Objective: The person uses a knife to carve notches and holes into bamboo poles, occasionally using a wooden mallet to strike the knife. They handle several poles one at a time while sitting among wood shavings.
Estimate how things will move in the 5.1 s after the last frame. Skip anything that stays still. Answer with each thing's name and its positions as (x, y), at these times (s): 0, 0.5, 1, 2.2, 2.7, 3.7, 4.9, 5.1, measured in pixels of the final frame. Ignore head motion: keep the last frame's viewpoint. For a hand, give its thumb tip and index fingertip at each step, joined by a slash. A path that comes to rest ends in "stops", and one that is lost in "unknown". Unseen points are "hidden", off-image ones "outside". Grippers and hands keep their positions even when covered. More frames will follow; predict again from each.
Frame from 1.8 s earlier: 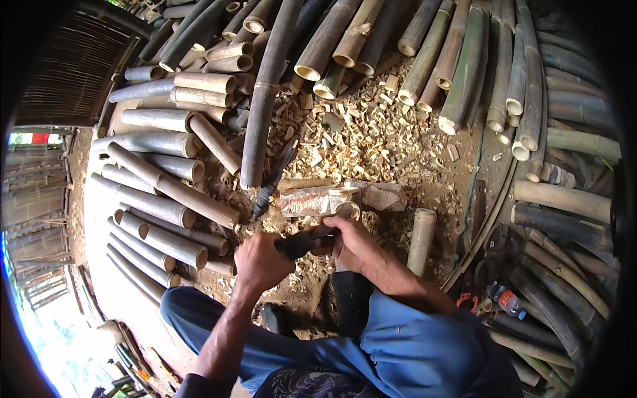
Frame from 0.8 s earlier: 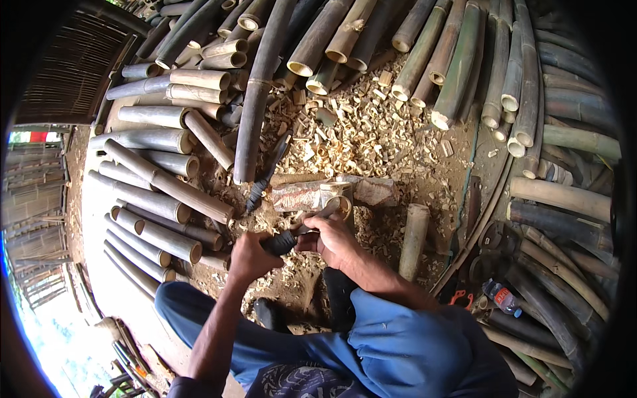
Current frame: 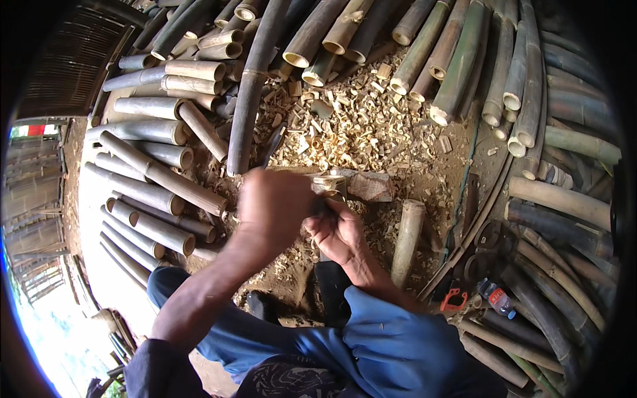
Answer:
knife with black-wrapped handle: (317, 206) (288, 214) (300, 254) (291, 241) (333, 269) (371, 226) (381, 174) (353, 156)
left hand: (290, 204)/(287, 208) (267, 221)/(261, 221) (275, 266)/(274, 253) (266, 257)/(265, 248) (342, 290)/(332, 276) (382, 257)/(412, 237) (376, 180)/(385, 142) (357, 174)/(317, 132)
right hand: (331, 200)/(321, 194) (317, 199)/(306, 198) (328, 231)/(315, 234) (320, 224)/(306, 227) (337, 235)/(336, 246) (367, 226)/(364, 221) (371, 173)/(374, 168) (339, 157)/(343, 157)

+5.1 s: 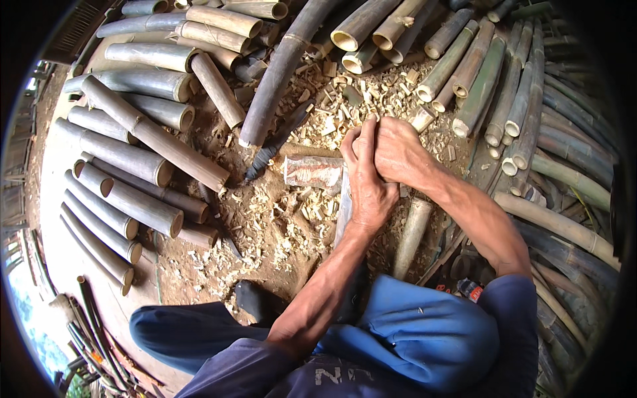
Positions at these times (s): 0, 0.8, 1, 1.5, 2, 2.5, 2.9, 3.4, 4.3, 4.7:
knife with black-wrapped handle: (388, 149) (380, 231) (393, 205) (365, 238) (322, 224) (309, 237) (339, 247) (308, 231) (304, 201) (325, 196)
left hand: (391, 167)/(371, 118) (386, 250)/(406, 222) (416, 211)/(415, 157) (373, 262)/(406, 224) (295, 226)/(292, 219) (304, 264)/(302, 246) (325, 266)/(316, 251) (295, 257)/(298, 237) (283, 209)/(282, 203) (304, 205)/(301, 200)
right hand: (367, 147)/(370, 148) (376, 227)/(371, 207) (400, 207)/(390, 191) (360, 211)/(350, 214) (343, 212)/(326, 218) (331, 212)/(324, 223) (353, 216)/(343, 224) (336, 212)/(322, 221) (336, 190)/(323, 193) (342, 185)/(332, 188)

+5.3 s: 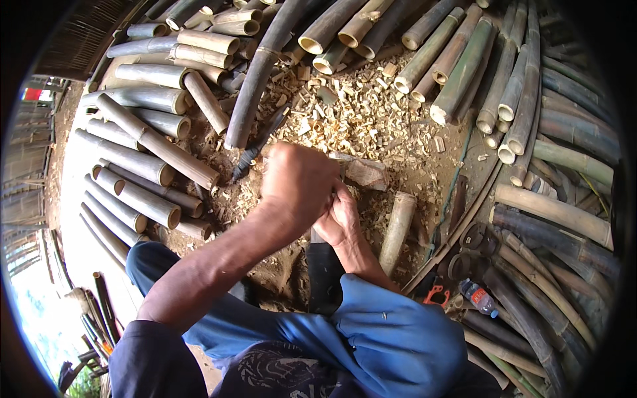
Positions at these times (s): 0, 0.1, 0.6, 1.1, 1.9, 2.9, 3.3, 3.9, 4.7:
knife with black-wrapped handle: (323, 184) (324, 183) (382, 208) (369, 149) (388, 158) (355, 233) (387, 220) (300, 239) (334, 249)
left hand: (303, 184)/(299, 185) (301, 193)/(297, 192) (381, 228)/(409, 208) (366, 159)/(343, 117) (366, 166)/(365, 115) (342, 243)/(381, 221) (385, 225)/(396, 170) (271, 253)/(271, 237) (336, 269)/(322, 259)
right hand: (332, 173)/(324, 170) (330, 182)/(320, 179) (374, 201)/(374, 198) (349, 144)/(354, 145) (360, 152)/(360, 146) (336, 210)/(337, 205) (359, 201)/(363, 201) (321, 212)/(307, 221) (335, 211)/(335, 228)

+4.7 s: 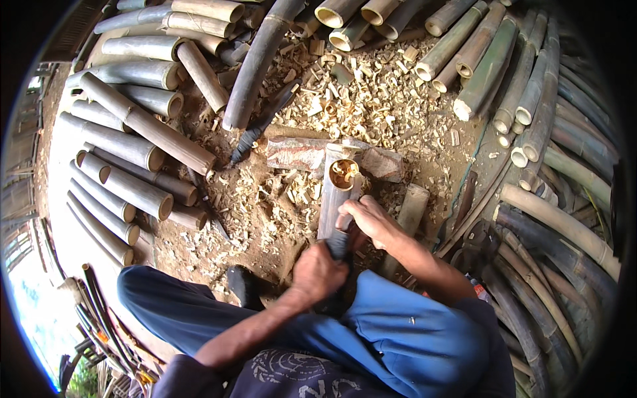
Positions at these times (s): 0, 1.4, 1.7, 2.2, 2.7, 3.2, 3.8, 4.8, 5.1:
knife with black-wrapped handle: (338, 242) (394, 183) (386, 143) (379, 213) (369, 223) (394, 124) (416, 137) stops
wooden club mallet: (410, 217) (410, 217) (410, 217) (410, 217) (410, 217) (410, 217) (407, 237) (441, 257) (485, 269)
metal chisel: (216, 219) (216, 219) (216, 219) (216, 219) (216, 219) (216, 219) (203, 181) (370, 201) (368, 183)
left hand: (341, 265)/(325, 253) (395, 196)/(440, 164) (398, 163)/(379, 110) (412, 245)/(414, 178) (372, 229)/(398, 191) (197, 173)/(193, 171) (209, 173)/(199, 163) (392, 228)/(394, 213) (394, 205)/(395, 193)
right hand: (344, 204)/(342, 222) (389, 180)/(394, 166) (364, 140)/(366, 141) (375, 205)/(373, 205) (363, 206)/(361, 199) (399, 137)/(407, 122) (379, 256)/(405, 248) (396, 275)/(414, 251) (427, 284)/(456, 261)

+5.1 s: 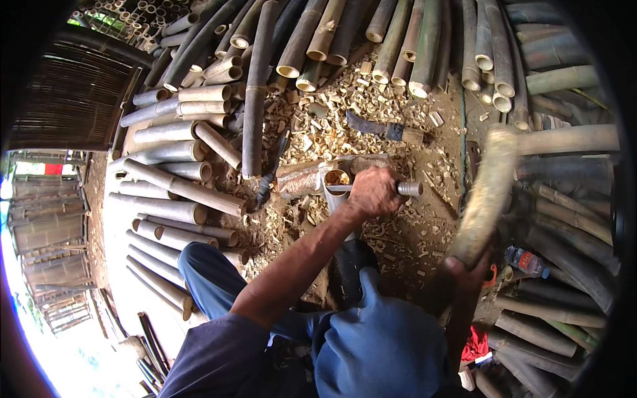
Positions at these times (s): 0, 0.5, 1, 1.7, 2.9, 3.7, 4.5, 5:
wooden club mallet: (483, 209) (475, 168) (452, 177) (359, 133) (210, 221) (231, 212) (237, 206) (246, 223)
metal chisel: (373, 188) (376, 189) (363, 150) (370, 154) hidden (303, 194) (300, 200) hidden
left hand: (397, 197)/(396, 187) (393, 197)/(392, 182) (397, 135)/(399, 141) (387, 149)/(396, 145) (297, 166)/(293, 155) (309, 181)/(319, 186) (311, 184)/(320, 187) (300, 175)/(305, 163)
right hand: (450, 259)/(479, 229) (432, 251)/(481, 193) (438, 236)/(476, 186) (421, 204)/(441, 128) (346, 177)/(244, 178) (359, 197)/(278, 147) (360, 191)/(272, 147) (345, 203)/(259, 176)

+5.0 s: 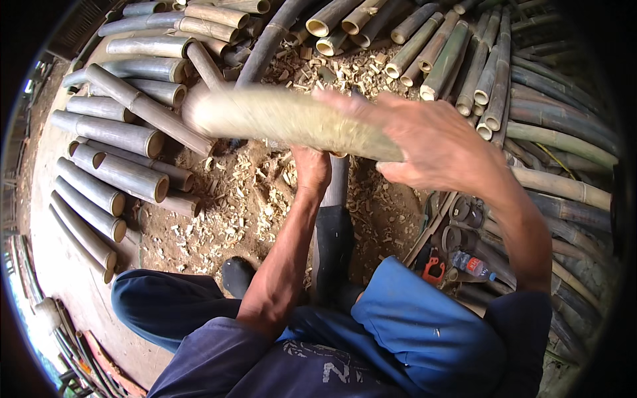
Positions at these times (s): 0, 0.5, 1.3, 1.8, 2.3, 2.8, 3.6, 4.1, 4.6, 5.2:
wooden club mallet: (328, 124) (333, 112) (379, 217) (379, 217) (379, 217) (379, 217) hidden hidden hidden hidden
long dark bamboo pole: (272, 35) (272, 35) (292, 16) outside (408, 33) (445, 89) (496, 111) (482, 112) (477, 109) (475, 125)
left hand: (324, 118)/(321, 111) (321, 102)/(317, 99) (261, 84)/(243, 71) (302, 60)/(294, 38) (432, 88)/(421, 53) (415, 159)/(430, 104) unknown
right hand: (393, 153)/(328, 88) (399, 159)/(356, 85) (370, 257)/(381, 245) (375, 270)/(380, 256) (384, 297)/(388, 279) (381, 292)/(388, 272) unknown

